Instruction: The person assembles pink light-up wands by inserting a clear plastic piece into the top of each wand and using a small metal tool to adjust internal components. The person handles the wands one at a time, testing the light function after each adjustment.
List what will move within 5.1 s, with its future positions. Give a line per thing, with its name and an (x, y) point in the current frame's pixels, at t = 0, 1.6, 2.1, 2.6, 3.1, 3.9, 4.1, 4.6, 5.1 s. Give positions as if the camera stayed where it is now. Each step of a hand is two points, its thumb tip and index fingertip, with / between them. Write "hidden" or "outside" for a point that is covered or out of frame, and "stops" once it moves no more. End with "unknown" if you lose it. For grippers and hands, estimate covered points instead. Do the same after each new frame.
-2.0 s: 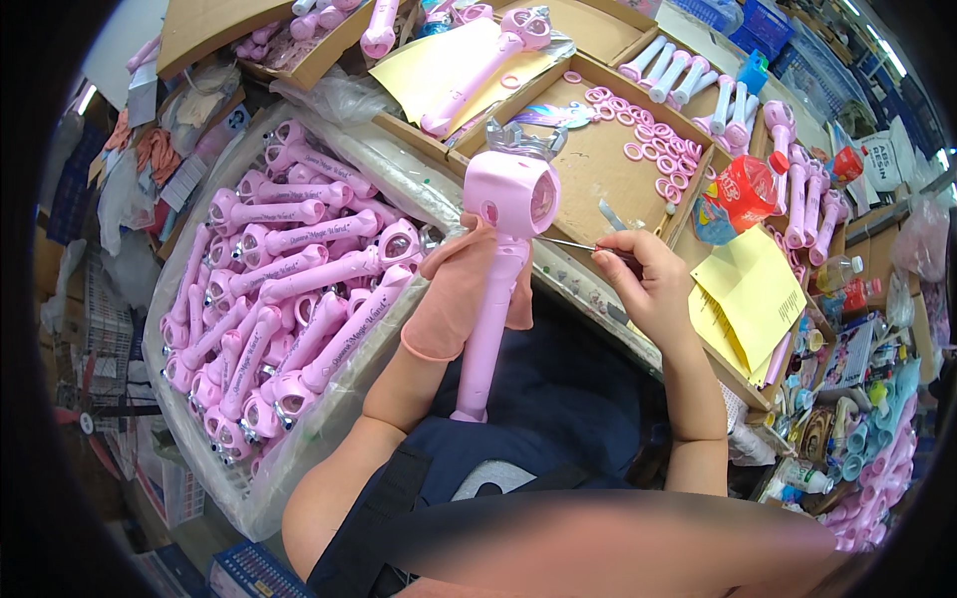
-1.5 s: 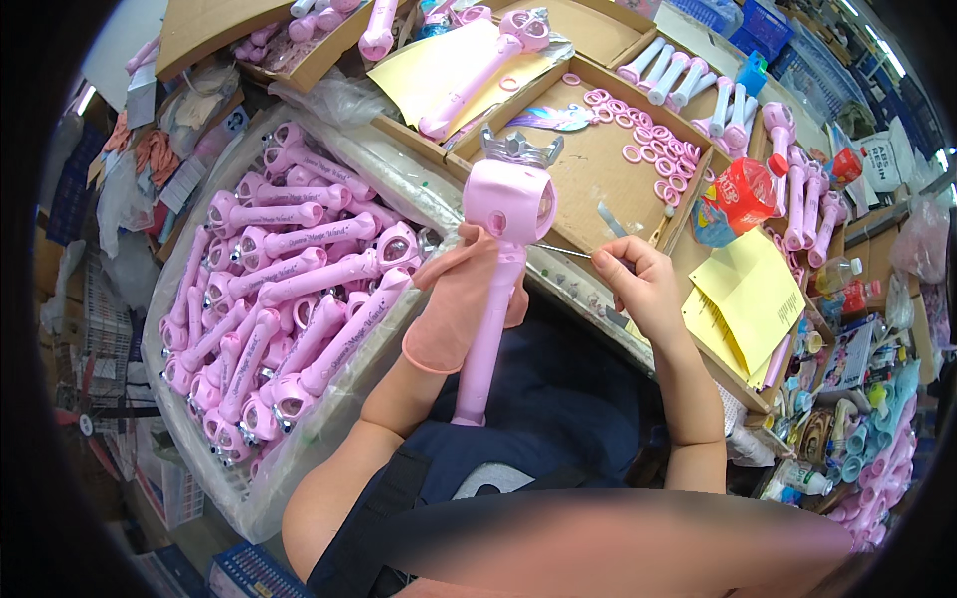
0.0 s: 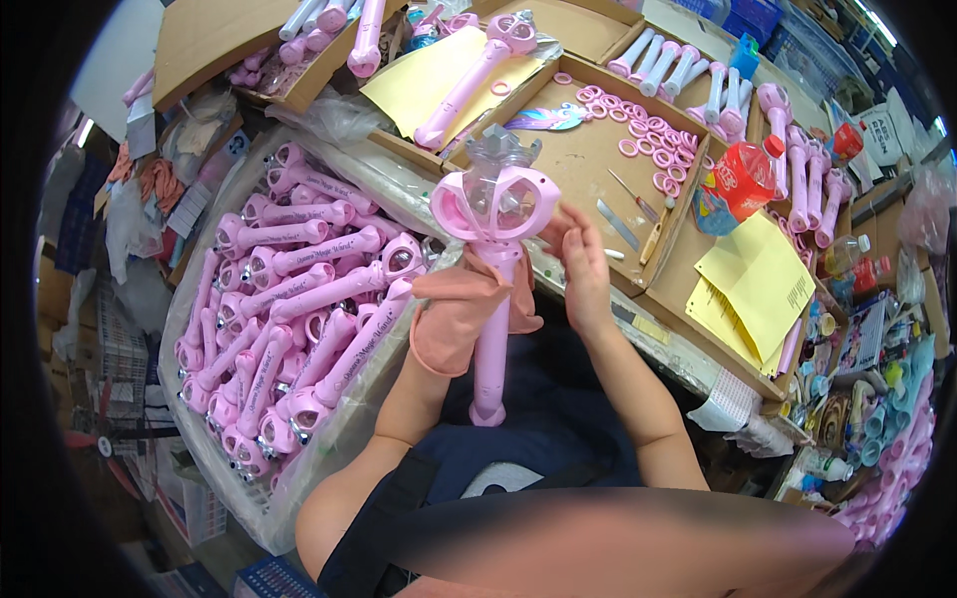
pink wand with silver crown: (495, 277) (472, 272) (497, 276) (491, 276) (462, 280) (477, 278) (478, 276) (488, 278) (513, 294)
thin metal pick tool: (634, 196) (634, 196) (634, 196) (634, 196) (621, 172) (544, 273) (541, 268) (555, 274) (583, 304)
salmon-pink cloth: (461, 311) (438, 278) (466, 290) (509, 296) (427, 279) (437, 283) (433, 286) (440, 300) (455, 334)
left hand: (513, 289)/(520, 283) (405, 208)/(498, 203) (456, 199)/(517, 194) (438, 210)/(516, 205) (429, 219)/(465, 216) (436, 216)/(496, 213) (471, 231)/(501, 221) (501, 270)/(501, 256) (524, 289)/(520, 279)
right hand: (560, 228)/(554, 205) (486, 396)/(490, 373) (525, 234)/(537, 176) (530, 228)/(529, 178) (634, 199)/(638, 190) (570, 289)/(568, 273) (562, 287)/(565, 271) (564, 288)/(573, 276) (584, 309)/(584, 315)

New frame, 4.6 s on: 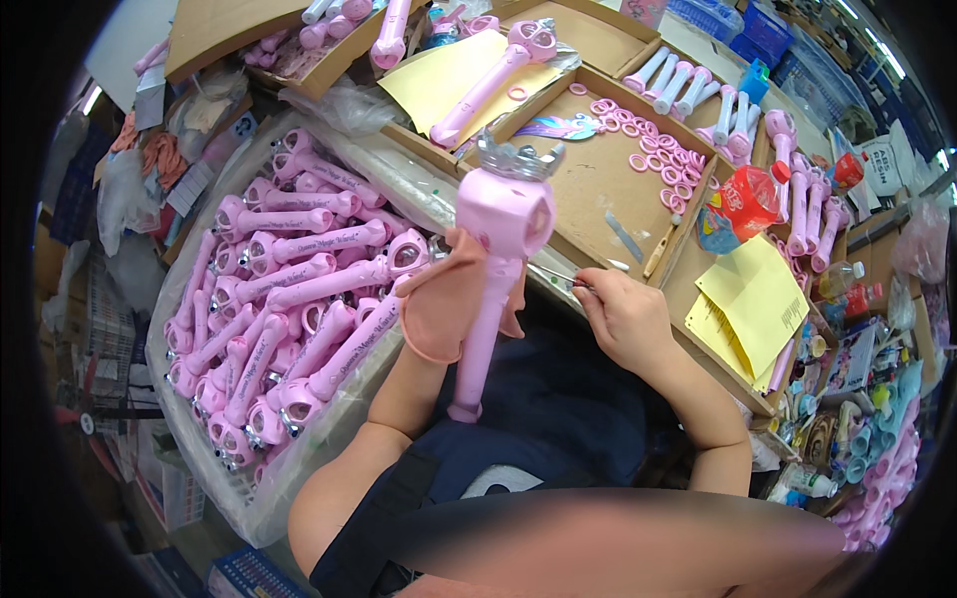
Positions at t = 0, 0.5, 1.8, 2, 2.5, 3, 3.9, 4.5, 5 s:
pink wand with silver crown: (498, 280) (525, 297) (529, 302) (532, 303) (530, 304) (531, 305) (473, 262) (507, 254) (516, 258)
thin metal pick tool: (571, 280) (593, 311) (590, 310) (584, 314) (580, 317) (583, 319) (568, 319) (549, 366) (543, 374)
salmon-pink cloth: (449, 299) (464, 334) (479, 309) (480, 316) (477, 314) (479, 315) (450, 273) (484, 297) (485, 294)
left hand: (512, 273)/(512, 259) (538, 293)/(532, 283) (545, 318)/(549, 297) (537, 322)/(541, 300) (536, 309)/(536, 291) (537, 291)/(540, 296) (452, 209)/(491, 209) (531, 281)/(539, 256) (525, 276)/(522, 255)
right hand: (573, 294)/(583, 284) (590, 317)/(588, 322) (592, 326)/(603, 314) (590, 327)/(586, 323) (586, 325)/(578, 331) (581, 334)/(591, 326) (514, 370)/(548, 343) (493, 374)/(535, 353) (498, 380)/(534, 366)

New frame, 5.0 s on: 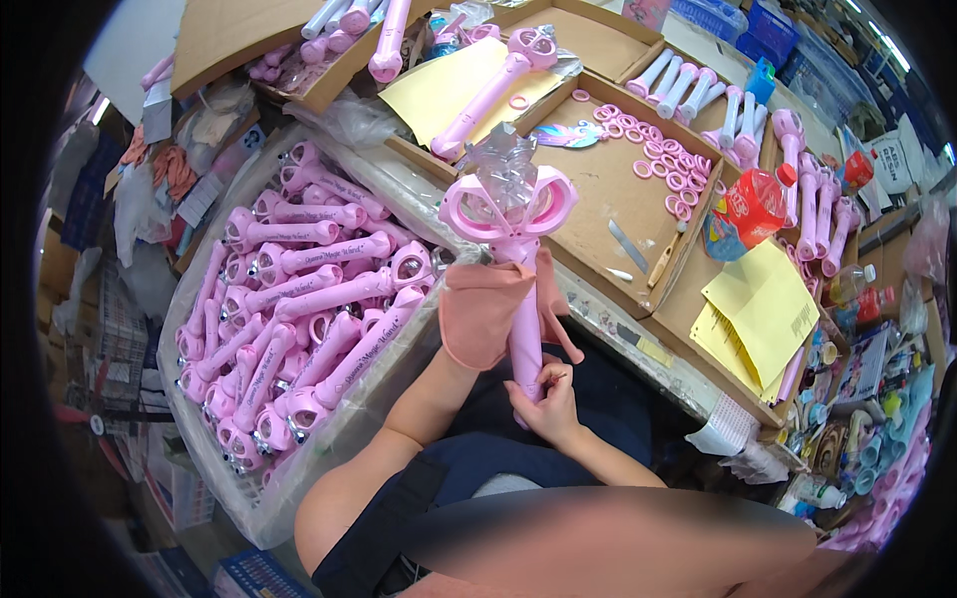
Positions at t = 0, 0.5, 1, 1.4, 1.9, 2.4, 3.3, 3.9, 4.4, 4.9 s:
pink wand with silver crown: (517, 269) (507, 280) (500, 279) (514, 284) (511, 285) (513, 285) (513, 285) (499, 281) (497, 282) (511, 290)
thin metal pick tool: (544, 386) (547, 394) (544, 398) (548, 397) (548, 402) (547, 402) (550, 402) (557, 353) (563, 292) (584, 305)
salmon-pink cloth: (484, 306) (467, 296) (465, 288) (485, 316) (482, 310) (483, 322) (483, 315) (460, 294) (455, 298) (459, 306)
left hand: (524, 288)/(522, 266) (439, 236)/(535, 240) (459, 222)/(533, 247) (557, 300)/(560, 292) (493, 247)/(545, 256) (534, 314)/(557, 293) (528, 279)/(542, 277) (453, 219)/(527, 235) (454, 218)/(523, 233) (534, 302)/(534, 285)
right hand: (502, 390)/(538, 376) (501, 397)/(540, 382) (500, 402)/(537, 386) (505, 399)/(541, 385) (504, 404)/(541, 388) (504, 404)/(540, 388) (508, 406)/(543, 393) (532, 386)/(543, 376) (578, 314)/(586, 296) (588, 318)/(592, 300)

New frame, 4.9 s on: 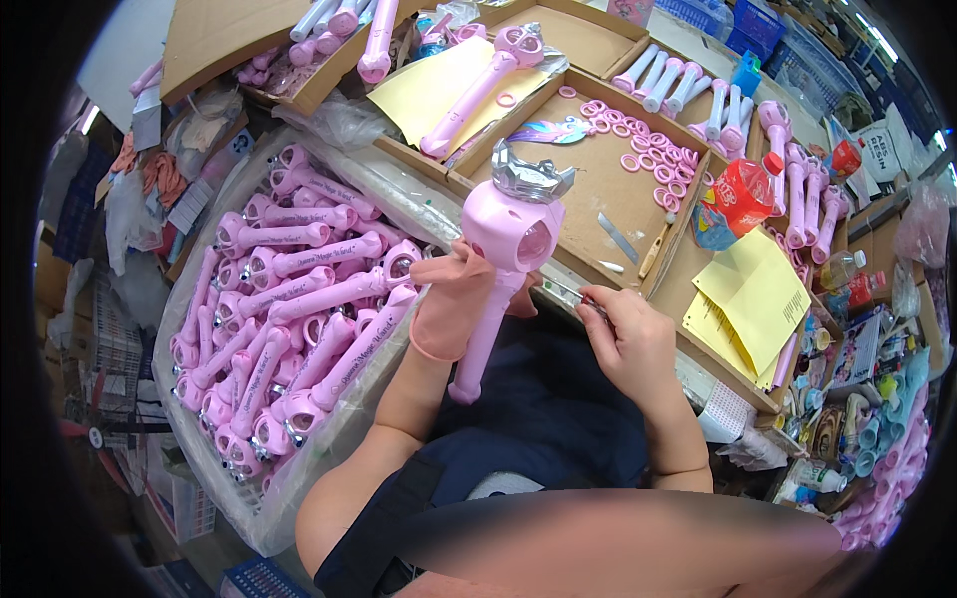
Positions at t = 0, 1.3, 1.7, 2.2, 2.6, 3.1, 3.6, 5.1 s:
pink wand with silver crown: (504, 284) (501, 268) (506, 273) (516, 263) (515, 270) (519, 264) (500, 279) (506, 276)
thin metal pick tool: (577, 296) (548, 365) (557, 374) (553, 384) (549, 384) (555, 389) (553, 399) (573, 288)
salmon-pink cloth: (453, 302) (465, 302) (472, 297) (499, 326) (495, 320) (493, 311) (462, 285) (462, 288)
left hand: (527, 295)/(526, 278) (486, 246)/(517, 259) (497, 243)/(535, 249) (533, 287)/(556, 291) (518, 271)/(551, 295) (539, 282)/(548, 295) (450, 220)/(533, 250) (508, 229)/(526, 231)
right hand: (581, 309)/(585, 291) (497, 386)/(532, 372) (502, 394)/(537, 379) (513, 384)/(547, 373) (510, 389)/(543, 376) (515, 390)/(547, 379) (512, 400)/(544, 387) (577, 301)/(585, 291)

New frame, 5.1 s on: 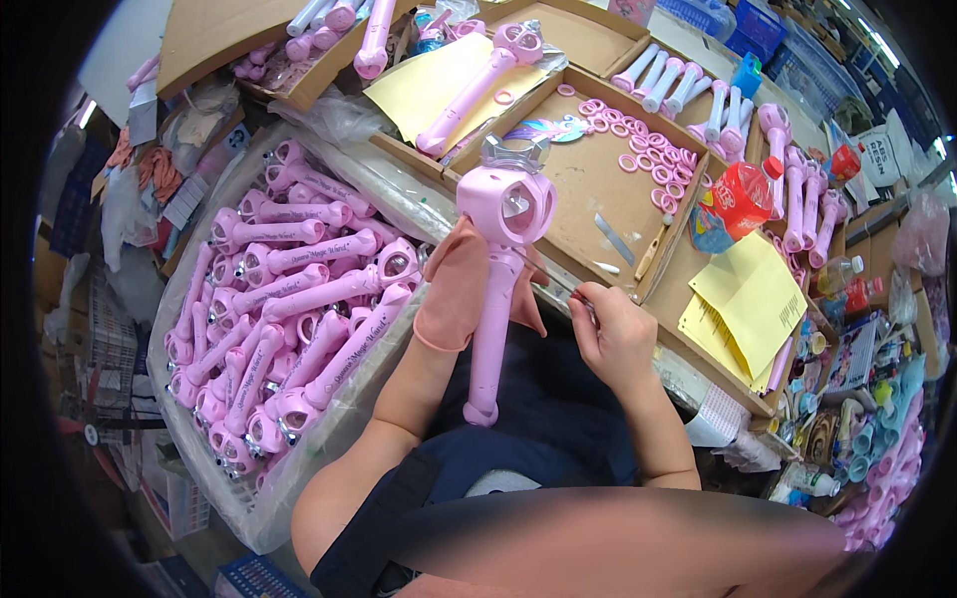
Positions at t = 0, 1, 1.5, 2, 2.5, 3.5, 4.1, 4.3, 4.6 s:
pink wand with silver crown: (501, 277) (516, 296) (514, 271) (531, 283) (555, 315) (533, 302) (527, 254) (516, 271) (524, 282)
thin metal pick tool: (568, 290) (589, 293) (567, 314) (575, 330) (572, 375) (562, 378) (540, 406) (571, 408) (597, 399)
salmon-pink cloth: (456, 289) (465, 306) (481, 320) (491, 337) (505, 354) (488, 336) (496, 303) (474, 285) (465, 267)
left hand: (504, 229)/(522, 231) (536, 301)/(524, 265) (567, 279)/(499, 213) (573, 309)/(524, 231) (593, 354)/(575, 273) (560, 325)/(546, 248) (544, 293)/(553, 286) (501, 236)/(508, 241) (517, 230)/(518, 213)
right hand: (572, 302)/(581, 293) (593, 307)/(603, 297) (565, 322)/(579, 314) (575, 325)/(570, 360) (570, 367)/(580, 408) (561, 363)/(573, 402) (513, 375)/(549, 364) (515, 399)/(549, 378) (537, 411)/(563, 383)

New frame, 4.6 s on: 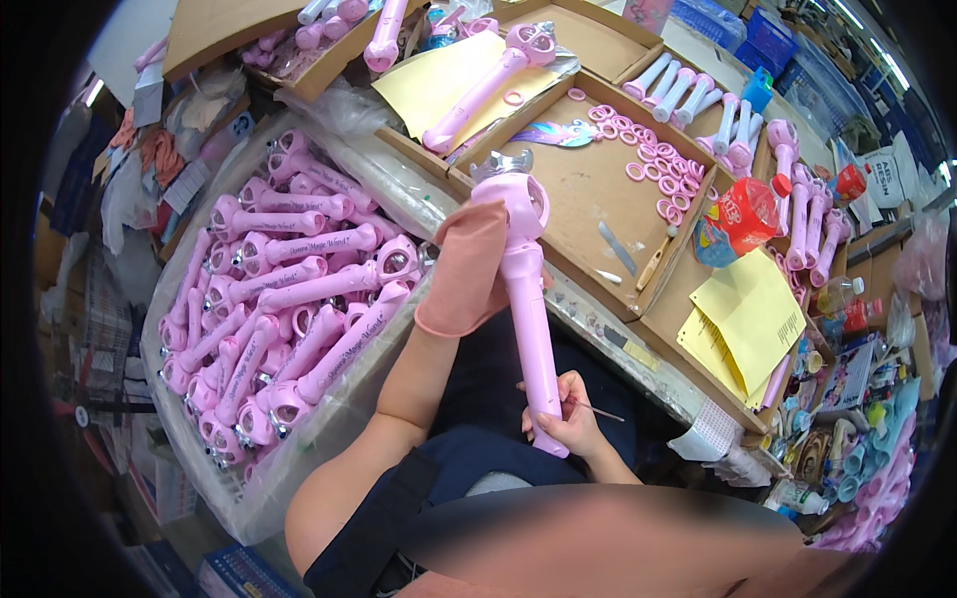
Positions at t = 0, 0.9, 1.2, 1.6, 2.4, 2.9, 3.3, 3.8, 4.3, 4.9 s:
pink wand with silver crown: (525, 287) (521, 271) (510, 279) (482, 279) (515, 295) (502, 289) (489, 286) (492, 287) (504, 282) (504, 283)
thin metal pick tool: (592, 408) (532, 407) (535, 424) (590, 361) (593, 240) (648, 245) (559, 245) (567, 235) (581, 285) (564, 286)
salmon-pink cloth: (467, 269) (478, 286) (469, 287) (512, 279) (527, 317) (512, 315) (490, 314) (499, 316) (470, 294) (463, 297)
left hand: (521, 235)/(523, 217) (514, 226)/(520, 244) (490, 215)/(530, 231) (441, 217)/(504, 206) (500, 231)/(551, 223) (488, 225)/(541, 229) (471, 233)/(512, 224) (523, 257)/(531, 229) (488, 226)/(529, 227) (497, 242)/(529, 240)
right hand: (532, 417)/(559, 391) (529, 384)/(555, 372) (512, 405)/(542, 385) (566, 350)/(554, 363) (571, 258)/(574, 213) (608, 259)/(615, 236) (533, 273)/(557, 246) (547, 258)/(565, 215) (592, 309)/(595, 291) (577, 305)/(580, 287)

